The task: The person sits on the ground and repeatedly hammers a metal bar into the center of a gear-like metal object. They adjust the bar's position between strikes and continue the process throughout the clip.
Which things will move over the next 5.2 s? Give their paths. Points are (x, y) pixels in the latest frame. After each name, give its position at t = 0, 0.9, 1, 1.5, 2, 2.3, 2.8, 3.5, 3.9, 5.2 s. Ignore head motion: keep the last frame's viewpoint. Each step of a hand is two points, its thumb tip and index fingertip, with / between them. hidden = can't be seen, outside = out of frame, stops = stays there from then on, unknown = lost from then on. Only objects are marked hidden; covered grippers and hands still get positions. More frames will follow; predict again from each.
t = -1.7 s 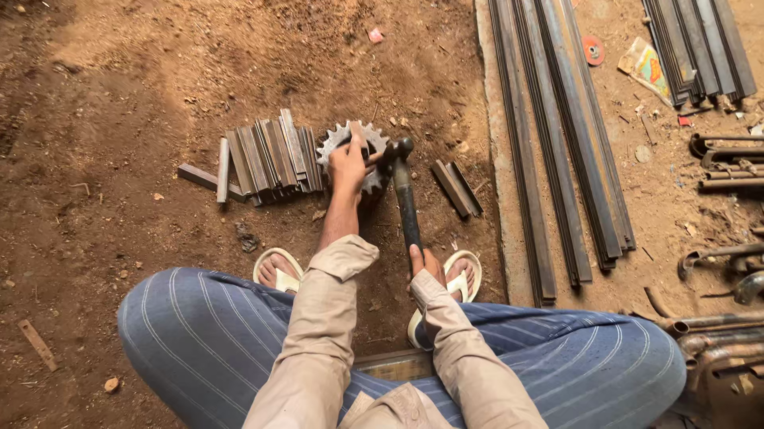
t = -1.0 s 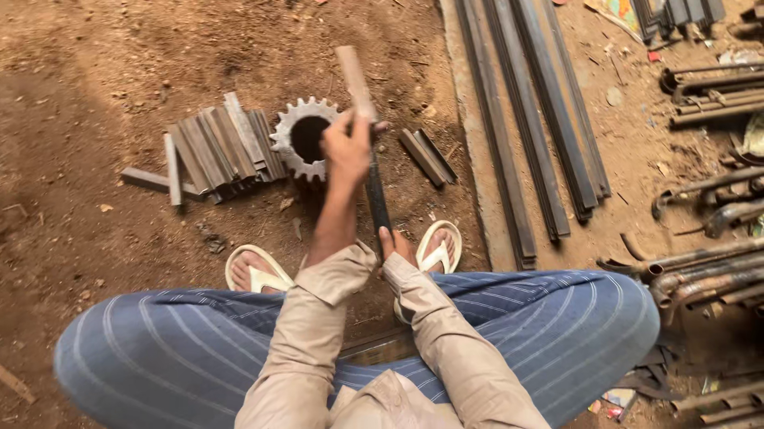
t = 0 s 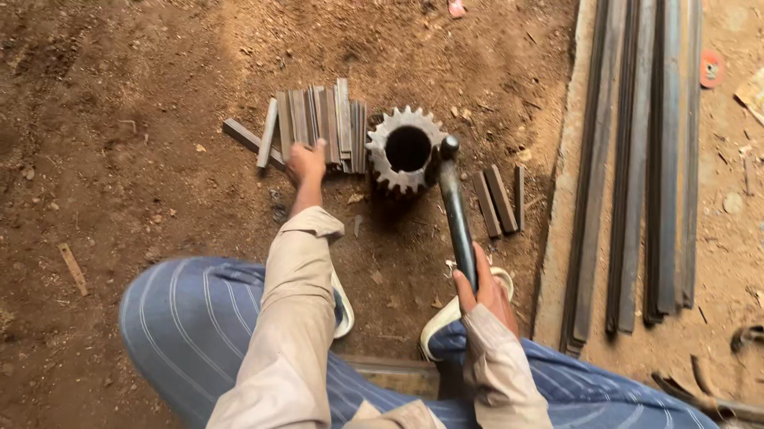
ball-peen hammer: (455, 212) (461, 217) (459, 215) (448, 218) (456, 213) (467, 221) (467, 227) (469, 214) (454, 236) (661, 275)
short steel angle bar: hidden hidden hidden hidden (317, 111) (311, 105) (285, 80) (389, 168) (401, 189) (420, 205)
left hand: (322, 143)/(313, 154) (327, 133)/(313, 137) (320, 132)/(312, 137) (315, 139)/(311, 149) (301, 129)/(294, 133) (294, 124)/(281, 130) (273, 75)/(259, 89) (402, 191)/(394, 181) (414, 213)/(406, 204) (420, 232)/(401, 222)
right hand: (459, 274)/(479, 244) (458, 278)/(484, 248) (456, 279)/(483, 247) (445, 268)/(464, 241) (452, 276)/(473, 247) (466, 291)/(486, 255) (467, 296)/(489, 260) (463, 280)/(482, 254) (451, 280)/(463, 270) (536, 338)/(527, 316)

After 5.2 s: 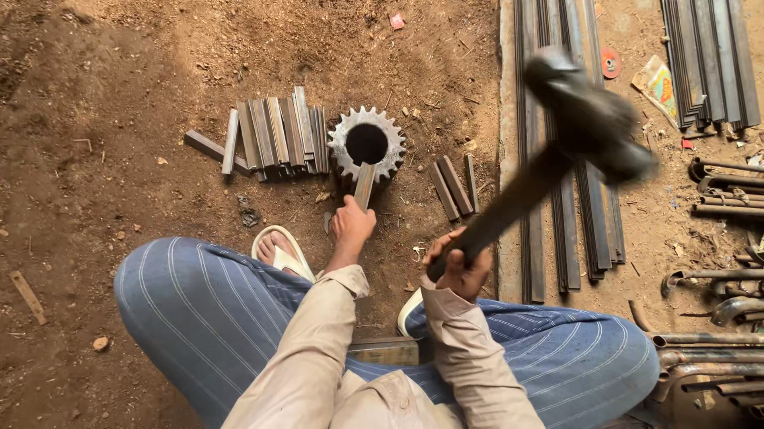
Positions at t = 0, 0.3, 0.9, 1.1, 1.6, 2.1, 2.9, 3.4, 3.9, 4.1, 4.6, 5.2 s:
ball-peen hammer: (528, 185) (406, 196) (458, 188) (388, 199) (420, 207) (415, 208) (431, 197) (413, 192) (380, 199) (401, 193) (398, 205) (406, 213)
short steel angle bar: (364, 188) (362, 188) (366, 186) (366, 192) (358, 134) (359, 182) (364, 194) (365, 190) (357, 191) (363, 191) (367, 193) (363, 161)
left hand: (367, 211)/(350, 206) (366, 208)/(354, 212) (368, 206)/(358, 209) (371, 208)/(358, 209) (359, 154)/(362, 141) (373, 196)/(360, 190) (370, 213)/(358, 213) (371, 214)/(353, 210) (363, 211)/(359, 216) (367, 210)/(359, 213) (366, 210)/(351, 207) (364, 165)/(370, 169)
right hand: (453, 249)/(448, 240) (404, 249)/(409, 250) (406, 238)/(411, 232) (396, 249)/(407, 255) (413, 250)/(410, 261) (405, 251)/(413, 262) (410, 258)/(417, 256) (407, 252)/(411, 257) (388, 248)/(397, 252) (401, 252)/(403, 260) (404, 254)/(410, 255) (400, 261)/(413, 263)

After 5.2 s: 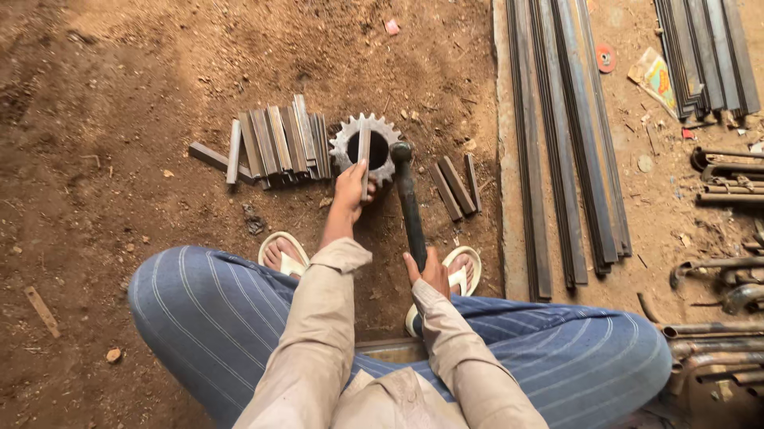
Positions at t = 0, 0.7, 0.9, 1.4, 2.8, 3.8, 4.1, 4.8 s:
ball-peen hammer: (408, 205) (411, 203) (412, 202) (446, 189) (410, 193) stops
short steel angle bar: (364, 157) (370, 133) (370, 130) (368, 145) (342, 100) (357, 131) (359, 129) (365, 137)
left hand: (366, 162)/(371, 165) (371, 130)/(378, 133) (372, 133)/(377, 135) (369, 176)/(363, 161) (325, 106)/(344, 109) (358, 132)/(375, 138) (357, 129)/(375, 139) (372, 162)/(365, 150)
right hand: (405, 252)/(418, 254) (405, 251)/(415, 258) (407, 247)/(413, 258) (424, 244)/(424, 241) (412, 237)/(419, 246) stops

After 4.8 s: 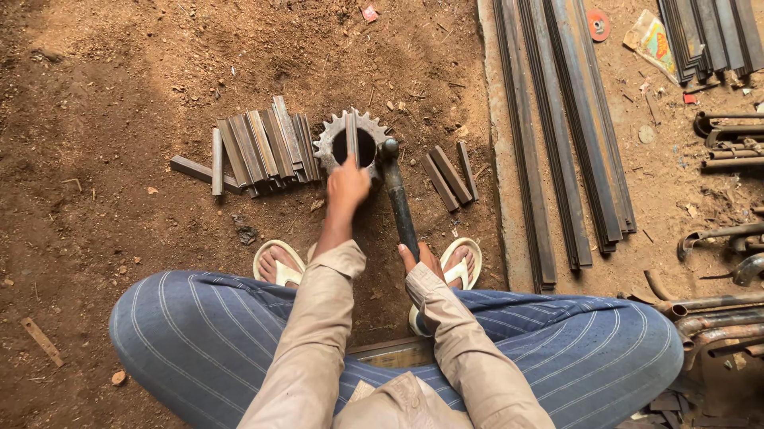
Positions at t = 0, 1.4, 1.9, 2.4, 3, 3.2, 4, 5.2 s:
ball-peen hammer: (399, 200) (456, 154) (423, 156) (402, 177) (401, 182) (401, 182) (417, 144) (402, 182)
short steel angle bar: (352, 141) (356, 137) (349, 139) (347, 116) (349, 122) (347, 128) (352, 132) (353, 136)
left hand: (361, 167)/(352, 154) (363, 180)/(358, 171) (357, 178)/(350, 167) (347, 124)/(341, 121) (351, 127)/(343, 125) (359, 152)/(337, 142) (361, 165)/(349, 166) (347, 165)/(341, 169)
right hand: (402, 246)/(411, 256) (418, 220)/(419, 215) (408, 220)/(412, 224) (405, 231)/(412, 236) (403, 234)/(411, 237) (403, 233)/(409, 238) (395, 211)/(401, 210) (406, 232)/(412, 239)

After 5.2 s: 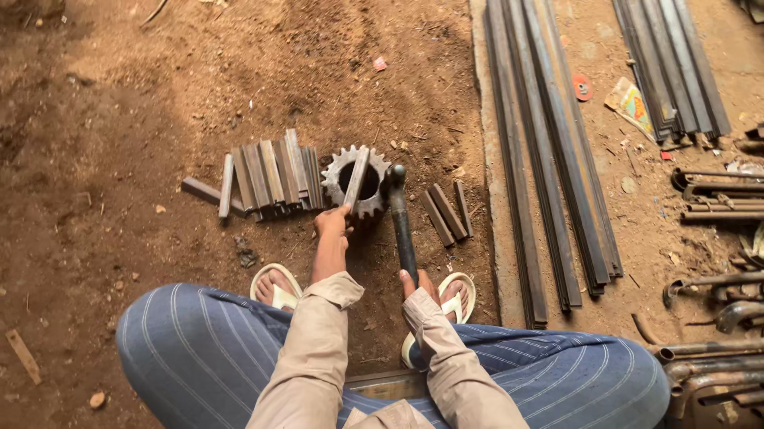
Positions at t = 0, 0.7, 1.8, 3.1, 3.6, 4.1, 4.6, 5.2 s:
short steel angle bar: (356, 179) (351, 182) (354, 175) (347, 181) (333, 182) (341, 142) (326, 166) (417, 203)
left hand: (348, 205)/(342, 209) (346, 197)/(348, 202) (361, 195)/(342, 192) (347, 209)/(333, 207) (323, 201)/(309, 204) (329, 170)/(324, 169) (309, 198)/(303, 194) (410, 274)/(397, 251)
right hand: (403, 273)/(409, 279) (395, 273)/(402, 280) (396, 269)/(396, 280) (394, 263)/(402, 268) (390, 266)/(402, 273) (396, 282)/(409, 258) (381, 288)/(390, 271) (397, 228)/(393, 229)

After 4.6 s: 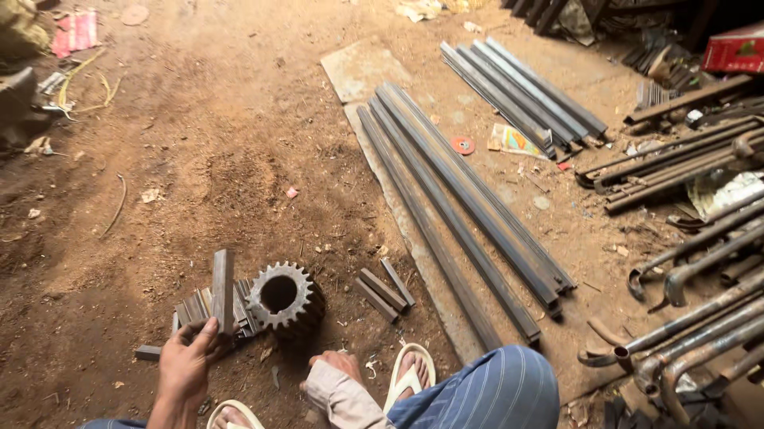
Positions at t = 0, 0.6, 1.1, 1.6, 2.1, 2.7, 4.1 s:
ball-peen hammer: hidden hidden (301, 353) (301, 353) (301, 353) (298, 379) (328, 391)
short steel angle bar: (222, 292) (322, 295) (350, 275) (355, 283) (383, 296) (376, 290) (376, 290)
left hand: (211, 323)/(211, 322) (309, 360)/(298, 343) (261, 334)/(246, 307) (262, 324)/(251, 296) (274, 350)/(257, 347) (203, 314)/(191, 324) (223, 330)/(201, 343)
right hand: (303, 385)/(313, 366) (309, 323)/(312, 325) (361, 290)/(368, 276) (366, 298)/(372, 283) (390, 305)/(397, 300) (317, 413)/(319, 401) (380, 427)/(374, 409)

